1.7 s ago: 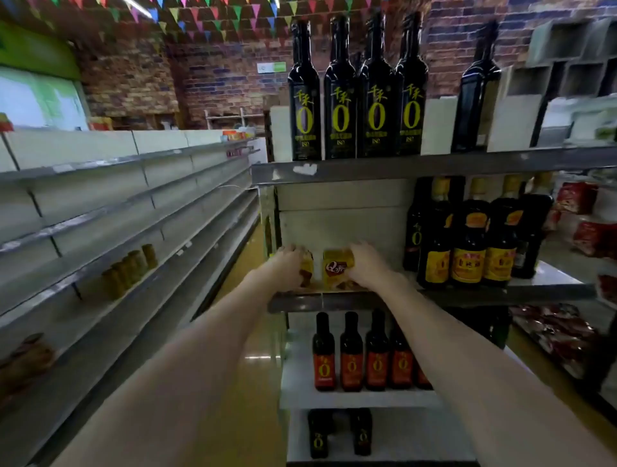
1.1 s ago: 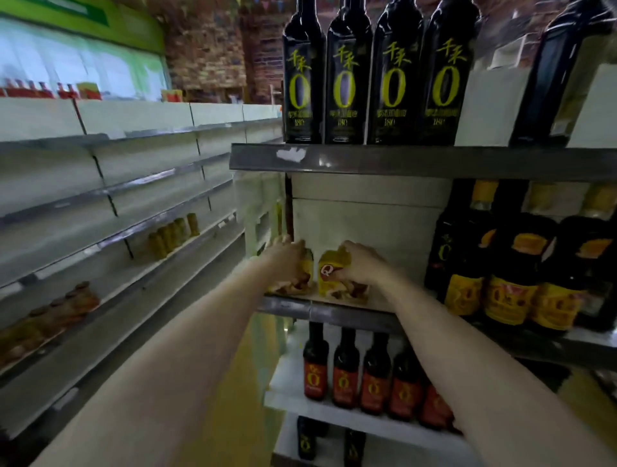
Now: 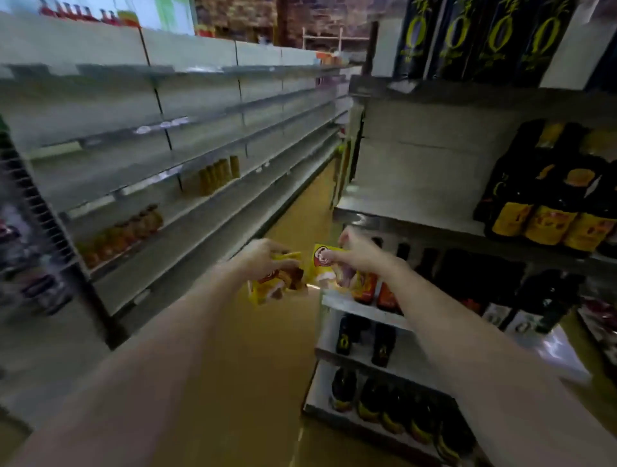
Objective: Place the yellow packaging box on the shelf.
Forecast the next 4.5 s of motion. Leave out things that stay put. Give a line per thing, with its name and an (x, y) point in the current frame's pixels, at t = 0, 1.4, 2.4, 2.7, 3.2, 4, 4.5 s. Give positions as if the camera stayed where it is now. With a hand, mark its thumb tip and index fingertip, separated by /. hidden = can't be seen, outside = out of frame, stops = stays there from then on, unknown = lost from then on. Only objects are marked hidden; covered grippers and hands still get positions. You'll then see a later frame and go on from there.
yellow Q cake box: (277, 279) (210, 258) (224, 196) (237, 185) (256, 162) (278, 139) (290, 131)
yellow Q cake box: (335, 269) (249, 245) (251, 192) (261, 183) (279, 163) (292, 141) (304, 135)
left hand: (302, 262)/(293, 257) (219, 243)/(213, 246) (226, 183)/(222, 194) (239, 174)/(238, 181) (258, 152)/(257, 159) (280, 132)/(279, 139) (294, 126)/(290, 129)
right hand: (320, 253)/(340, 245) (253, 232)/(256, 236) (248, 178)/(259, 187) (261, 171)/(264, 180) (282, 153)/(283, 161) (291, 134)/(297, 141) (303, 130)/(308, 133)

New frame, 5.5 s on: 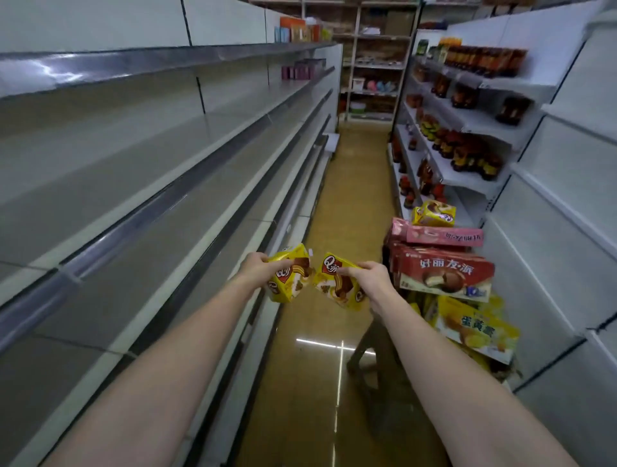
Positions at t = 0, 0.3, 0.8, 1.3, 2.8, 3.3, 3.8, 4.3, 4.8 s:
yellow Q cake box: (289, 272) (283, 217) (283, 152) (268, 94) (236, 96) (242, 93) (241, 90) stops
yellow Q cake box: (341, 280) (326, 224) (313, 159) (291, 105) (241, 99) (241, 96) (234, 95) stops
left hand: (296, 263)/(276, 267) (287, 210)/(273, 212) (291, 148)/(276, 146) (269, 92)/(251, 87) (223, 98)/(210, 94) (228, 97)/(216, 93) (227, 95)/(215, 90) stops
right hand: (333, 269)/(353, 265) (323, 215)/(339, 214) (311, 150)/(322, 148) (290, 97)/(300, 98) (242, 92)/(237, 88) (245, 97)/(236, 89) (239, 93)/(231, 87) (236, 98)/(228, 88) (234, 99)/(226, 86)

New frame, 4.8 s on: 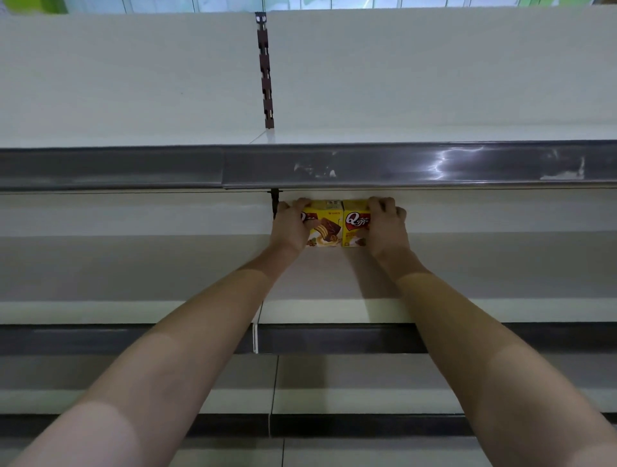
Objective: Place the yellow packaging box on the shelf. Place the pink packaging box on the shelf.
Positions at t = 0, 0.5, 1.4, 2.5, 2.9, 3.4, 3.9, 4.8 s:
yellow Q cake box: (322, 223) (317, 224) (291, 226) stops
yellow Q cake box: (362, 223) (358, 224) hidden hidden hidden hidden hidden (215, 253)
left hand: (318, 219)/(308, 200) (309, 221)/(285, 194) outside unknown
right hand: (363, 235)/(369, 205) (360, 225)/(363, 191) outside unknown

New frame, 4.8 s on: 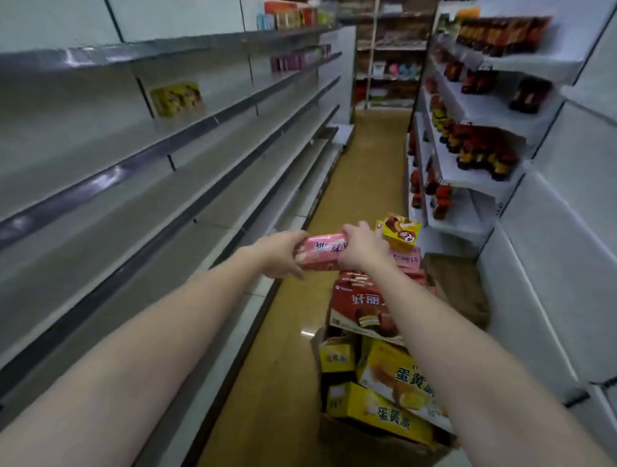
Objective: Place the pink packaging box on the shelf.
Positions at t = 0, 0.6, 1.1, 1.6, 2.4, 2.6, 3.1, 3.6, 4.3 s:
pink strawberry pie box: (323, 251) (193, 303) (141, 303) (135, 281) (115, 278) (115, 269) (107, 265) (93, 266) (86, 202)
left hand: (310, 278)/(311, 242) (187, 311)/(178, 293) (128, 313)/(123, 285) (88, 272)/(12, 226) (66, 227)/(48, 225) (88, 258)/(53, 237) (81, 263)/(52, 248) (105, 266)/(70, 235) (69, 205)/(37, 190)
right hand: (340, 255)/(344, 236) (230, 290)/(253, 258) (186, 285)/(176, 236) (168, 288)/(167, 261) (139, 290)/(125, 259) (134, 288)/(128, 255) (116, 283)/(119, 252) (132, 242)/(139, 189) (124, 194)/(100, 167)

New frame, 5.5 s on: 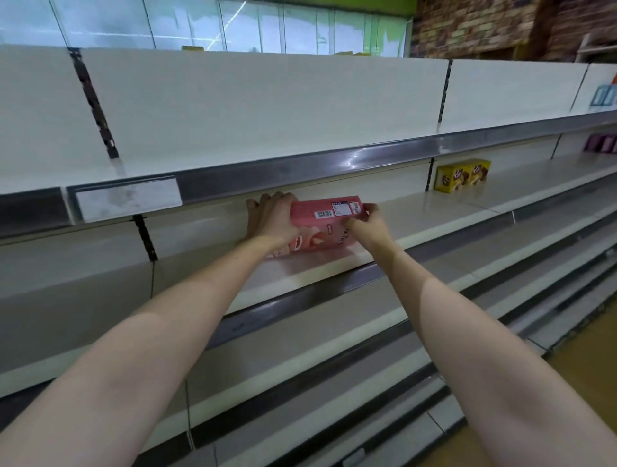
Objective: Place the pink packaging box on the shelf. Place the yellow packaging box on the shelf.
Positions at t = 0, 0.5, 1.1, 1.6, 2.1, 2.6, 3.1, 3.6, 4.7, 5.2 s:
pink strawberry pie box: (313, 226) (335, 244) (337, 209) (345, 206) (396, 188) (428, 179) (425, 181) stops
left hand: (321, 231)/(297, 213) (304, 217)/(284, 222) (316, 215)/(297, 208) (322, 209)/(309, 208) (375, 186)/(363, 187) (406, 182)/(398, 183) (399, 182)/(390, 186) (382, 205)/(377, 206) outside outside
right hand: (345, 221)/(355, 211) (360, 211)/(372, 220) (358, 207)/(371, 188) (371, 201)/(380, 198) (422, 183)/(430, 181) (446, 177)/(447, 173) (444, 188)/(442, 178) (407, 201)/(409, 198) outside outside

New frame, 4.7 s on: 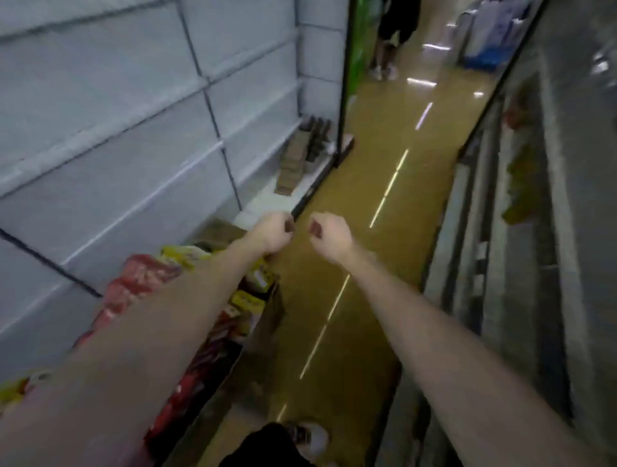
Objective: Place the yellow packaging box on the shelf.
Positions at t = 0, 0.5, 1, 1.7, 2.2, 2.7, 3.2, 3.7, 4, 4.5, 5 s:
yellow Q cake box: (12, 393) (12, 393) (12, 393) (6, 428) outside outside outside outside outside hidden hidden
yellow Q cake box: hidden (83, 433) (83, 433) (83, 433) (63, 437) (85, 418) (86, 423) outside outside hidden hidden
left hand: (288, 234)/(290, 234) (103, 314)/(111, 312) (22, 356)/(25, 353) (14, 434)/(11, 410) outside outside outside outside outside unknown
right hand: (317, 240)/(311, 236) (120, 306)/(134, 303) (49, 367)/(52, 364) (29, 434)/(74, 403) outside/(21, 441) outside/(37, 438) outside/(37, 448) outside outside unknown

